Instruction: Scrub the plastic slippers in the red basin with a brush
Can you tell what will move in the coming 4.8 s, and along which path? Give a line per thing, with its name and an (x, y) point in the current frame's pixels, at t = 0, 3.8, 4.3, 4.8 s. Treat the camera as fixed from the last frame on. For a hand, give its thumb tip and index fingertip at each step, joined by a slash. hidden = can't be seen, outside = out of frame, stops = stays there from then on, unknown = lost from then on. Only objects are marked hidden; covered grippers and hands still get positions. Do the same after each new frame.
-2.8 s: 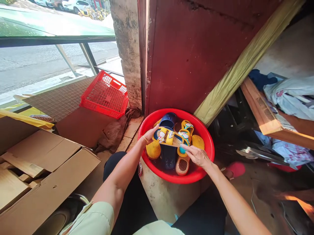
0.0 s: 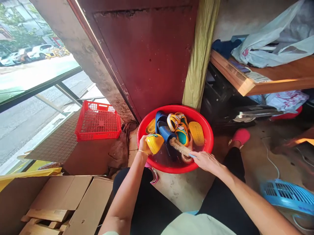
scrub brush with blue handle: (183, 149) (175, 144) (177, 150) (172, 144)
yellow closed-toe slipper: (155, 143) (150, 133) stops
left hand: (150, 134)/(156, 134) (164, 138)/(161, 141) (164, 142)/(165, 144) (163, 144)/(161, 144)
right hand: (196, 158)/(189, 154) (178, 150)/(175, 146) (187, 157)/(185, 156) (178, 150)/(174, 148)

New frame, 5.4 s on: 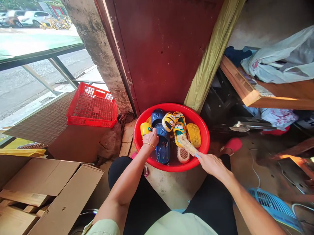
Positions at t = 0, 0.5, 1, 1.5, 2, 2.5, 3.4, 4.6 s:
scrub brush with blue handle: (189, 147) (183, 140) (183, 140) (186, 146) (189, 154) (208, 137) (197, 139) (192, 130)
beige strap sandal: (183, 153) (183, 153) (183, 153) (183, 153) (183, 153) (183, 153) (185, 150) (172, 126)
left hand: (159, 138)/(156, 134) (178, 142)/(173, 136) unknown
right hand: (198, 157)/(195, 153) (189, 148)/(187, 147) (188, 146)/(186, 144) (181, 156)/(179, 152) (199, 160)/(192, 158) (214, 149)/(212, 144) (200, 153)/(198, 146) (193, 148)/(192, 141)

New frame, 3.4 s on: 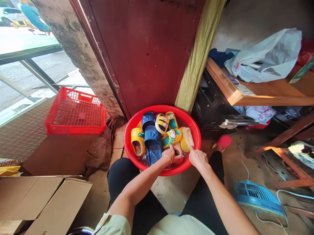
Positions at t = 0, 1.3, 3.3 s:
scrub brush with blue handle: (189, 140) (183, 131) (174, 148)
beige strap sandal: (177, 152) (161, 130) (159, 137)
left hand: (183, 157)/(172, 147) (156, 136)/(161, 129) (156, 136)/(159, 138)
right hand: (193, 154)/(191, 147) (185, 149)/(183, 142) (181, 155)/(177, 153)

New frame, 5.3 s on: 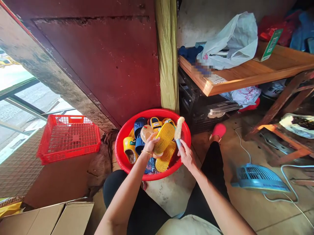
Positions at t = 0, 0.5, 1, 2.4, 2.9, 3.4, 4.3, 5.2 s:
scrub brush with blue handle: (179, 133) (154, 136) (153, 156) (155, 145) (169, 148) (155, 139) (169, 143) (176, 127)
yellow closed-toe slipper: (164, 138) (149, 136) (149, 136) hidden (145, 139) (145, 141) (140, 138) (137, 144)
left hand: (160, 139)/(159, 133) (152, 137)/(159, 137) (143, 138)/(155, 138) unknown
right hand: (181, 145)/(180, 140) (161, 153)/(156, 145) (166, 169)/(160, 160) (158, 148)/(155, 146) (181, 156)/(175, 152) (163, 148)/(159, 145) (182, 154)/(177, 149) (180, 134)/(177, 129)

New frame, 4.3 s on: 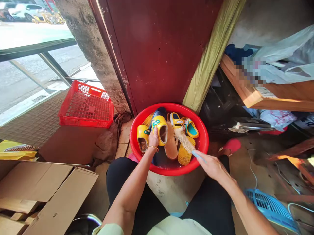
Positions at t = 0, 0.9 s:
scrub brush with blue handle: (186, 144) (197, 130)
yellow closed-toe slipper: (160, 130) (155, 134)
yellow and teal cartoon slipper: (190, 127) (192, 119)
left hand: (155, 128)/(158, 130) (152, 133)/(152, 130)
right hand: (199, 160)/(193, 152) (200, 139)/(198, 132)

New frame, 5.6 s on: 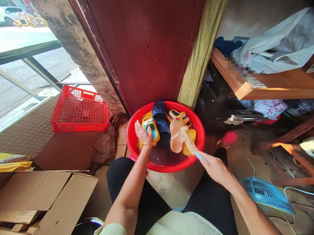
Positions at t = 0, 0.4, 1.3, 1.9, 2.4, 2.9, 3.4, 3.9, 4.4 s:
scrub brush with blue handle: (191, 146) (189, 153) (183, 146) (180, 145) (183, 153) (184, 139) (195, 140) (198, 139) (195, 145)
beige strap sandal: (177, 134) (177, 134) (177, 136) (176, 137) (176, 137) (168, 125) (159, 124) stops
left hand: (151, 127)/(145, 122) (176, 147)/(171, 141) (173, 143)/(172, 141) (174, 144)/(170, 137) (171, 140)/(171, 138) (161, 129)/(163, 128) (164, 134)/(164, 126) (187, 154)/(182, 142) unknown
right hand: (201, 157)/(195, 152) (200, 168)/(193, 161) (187, 157)/(183, 153) (186, 158)/(182, 154) (194, 168)/(187, 162) (196, 156)/(191, 147) (201, 150)/(200, 144) (201, 152)/(200, 146) (198, 154)/(197, 151)

